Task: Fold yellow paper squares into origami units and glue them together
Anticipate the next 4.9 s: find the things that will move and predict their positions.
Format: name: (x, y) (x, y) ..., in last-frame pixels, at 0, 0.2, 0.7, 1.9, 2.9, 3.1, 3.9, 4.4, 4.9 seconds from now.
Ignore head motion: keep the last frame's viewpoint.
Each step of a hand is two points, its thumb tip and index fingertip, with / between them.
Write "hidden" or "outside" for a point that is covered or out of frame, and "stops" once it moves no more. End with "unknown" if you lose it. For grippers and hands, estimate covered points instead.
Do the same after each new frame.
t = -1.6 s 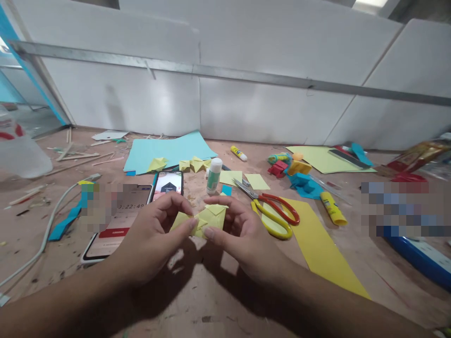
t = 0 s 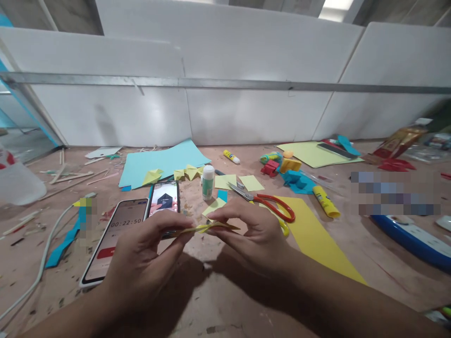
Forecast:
yellow origami unit: (220, 226) (218, 225) (210, 233) (194, 227) (184, 225) (183, 226) (185, 232) (186, 236) (182, 225)
yellow origami unit: (190, 230) (191, 222) (190, 248) (174, 302) stops
green and white glue stick: (208, 182) (208, 182) (208, 182) (208, 182) (214, 226) (214, 228) (218, 230) (216, 230) (234, 185)
left hand: (186, 231)/(192, 226) (186, 221)/(185, 217) (179, 251)/(189, 264) (203, 220)/(200, 225) (188, 220)/(193, 236) (185, 226)/(189, 243) (187, 222)/(195, 217) (189, 230)/(192, 245) (193, 226)/(188, 219)
right hand: (207, 226)/(207, 222) (206, 230)/(212, 228) (207, 222)/(208, 213) (199, 227)/(209, 221) (213, 231)/(204, 214) (214, 232)/(201, 218) (211, 234)/(204, 218) (213, 235)/(202, 220) (232, 187)/(228, 179)

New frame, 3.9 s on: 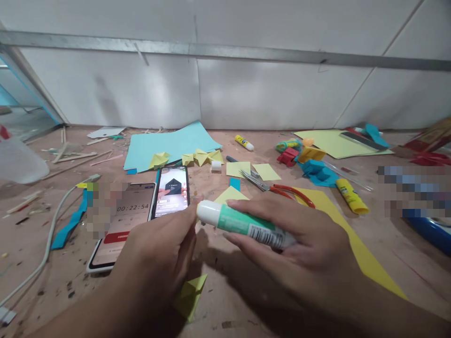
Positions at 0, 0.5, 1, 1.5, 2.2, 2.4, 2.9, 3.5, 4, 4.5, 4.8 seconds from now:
yellow origami unit: (199, 223) (201, 228) (198, 216) (186, 198) (179, 184) (172, 182) (201, 211) (213, 210) (198, 189) (195, 189) (201, 197)
yellow origami unit: (191, 296) (191, 296) (191, 296) (191, 296) (178, 299) (176, 299) (192, 332) (192, 332) (192, 332) (201, 315) (263, 189)
green and white glue stick: (243, 225) (242, 225) (257, 173) (241, 184) stops
left hand: (203, 213)/(210, 207) (204, 221)/(207, 237) (212, 219)/(203, 209) (199, 202)/(193, 198) (191, 188)/(188, 188) (188, 184)/(186, 184) (211, 212)/(217, 213) (209, 210)/(221, 222) (196, 194)/(187, 199) (194, 191)/(184, 200) (202, 204)/(189, 212)
right hand: (234, 229)/(225, 211) (236, 231)/(223, 213) (254, 175)/(247, 166) (245, 182)/(257, 160) (169, 328)/(168, 290) (183, 316)/(193, 302) (217, 246)/(220, 204) (215, 223)/(214, 210) (209, 285)/(205, 271) (216, 324)/(222, 332) (254, 189)/(254, 171)

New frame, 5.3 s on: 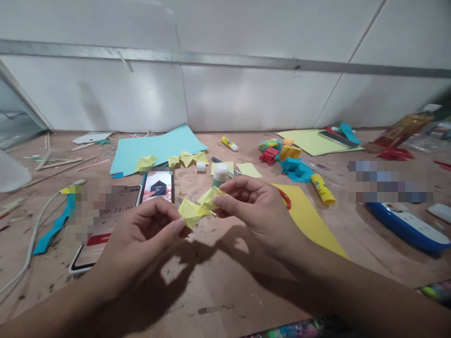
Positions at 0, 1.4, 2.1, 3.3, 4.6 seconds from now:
yellow origami unit: (190, 212) (178, 216) (178, 217) (183, 219) (185, 240)
yellow origami unit: (210, 200) (202, 216) (202, 219) (204, 217) (211, 231)
left hand: (188, 219)/(180, 223) (191, 216)/(171, 224) (190, 216)/(170, 226) (198, 222)/(196, 230) (184, 243)/(202, 246)
right hand: (209, 204)/(223, 192) (194, 232)/(204, 213) (193, 234)/(203, 224) (201, 215)/(205, 216) (205, 234)/(201, 239)

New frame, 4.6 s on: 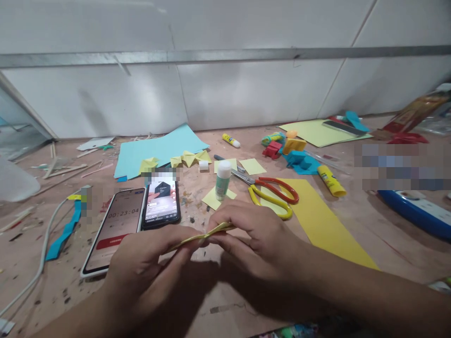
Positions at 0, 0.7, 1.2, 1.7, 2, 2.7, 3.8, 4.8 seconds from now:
yellow origami unit: (192, 240) (196, 232) (194, 229) (187, 227) (183, 223) (171, 212) hidden (167, 205)
yellow origami unit: (218, 229) (220, 225) (219, 230) (217, 232) (212, 222) (191, 198) hidden (192, 193)
green and white glue stick: (223, 180) (223, 180) (223, 180) (223, 180) (223, 180) (233, 174) (224, 225) hidden
left hand: (191, 243)/(210, 245) (192, 225)/(201, 238) (191, 221)/(190, 226) (201, 221)/(194, 207) (200, 221)/(189, 198) (187, 207)/(173, 191) unknown
right hand: (211, 233)/(208, 239) (210, 235)/(208, 233) (218, 226)/(218, 236) (221, 226)/(218, 237) (230, 214)/(221, 216) (229, 191)/(220, 165) (217, 226)/(209, 203) unknown

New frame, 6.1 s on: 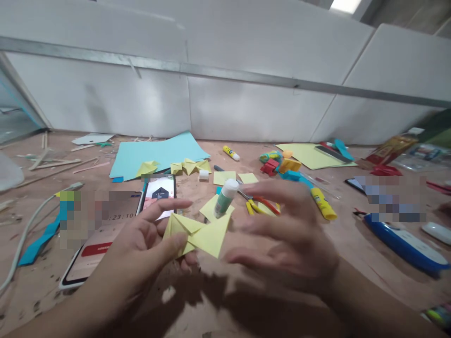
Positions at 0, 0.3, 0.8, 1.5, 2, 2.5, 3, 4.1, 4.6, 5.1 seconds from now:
yellow origami unit: (183, 231) (184, 245) (186, 248) (186, 235) (196, 227) (194, 222) (185, 240) (178, 213) (188, 225) (192, 225)
yellow origami unit: (214, 235) (214, 251) (214, 252) (218, 229) (222, 223) (217, 217) (212, 238) (195, 241) (208, 241) (208, 241)
left hand: (198, 228)/(188, 204) (202, 238)/(201, 234) (200, 230)/(195, 222) (203, 234)/(196, 218) (199, 230)/(193, 224) (197, 229)/(189, 229) (205, 245)/(199, 231) (187, 217)/(182, 229) (199, 229)/(196, 238) (198, 228)/(195, 236)
right hand: (230, 236)/(240, 213) (219, 248)/(219, 254) (220, 248)/(215, 256) (202, 239)/(207, 237) (202, 234)/(212, 239) (200, 236)/(207, 236) (202, 235)/(209, 245) (241, 208)/(239, 230) (202, 248)/(207, 248) (200, 251)/(223, 270)

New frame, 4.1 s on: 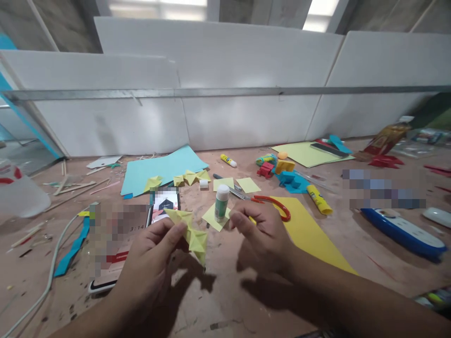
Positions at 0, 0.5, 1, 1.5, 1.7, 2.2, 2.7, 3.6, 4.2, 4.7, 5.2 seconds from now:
yellow origami unit: (181, 220) (190, 229) (193, 229) (189, 226) (189, 228) (180, 236) (188, 234) (192, 271) stops
yellow origami unit: (198, 244) (210, 243) (210, 243) (211, 238) (210, 240) (206, 238) (207, 231) (214, 267) stops
green and white glue stick: (221, 203) (221, 203) (221, 203) (221, 203) (221, 203) (221, 203) (221, 203) (221, 203) (231, 173) (236, 155) (235, 154)
left hand: (188, 222)/(185, 233) (199, 232)/(197, 240) (198, 231)/(196, 238) (202, 236)/(198, 241) (202, 240)/(201, 245) (197, 241)/(197, 239) (191, 233)/(187, 256) (170, 226)/(151, 247) (159, 239)/(151, 246) (155, 238)/(149, 243) (167, 222)/(161, 223)
right hand: (229, 209)/(234, 229) (203, 248)/(209, 249) (202, 251)/(223, 266) (200, 246)/(207, 262) (200, 246)/(208, 262) (200, 246)/(209, 264) (214, 225)/(227, 250) (217, 211)/(216, 202) unknown

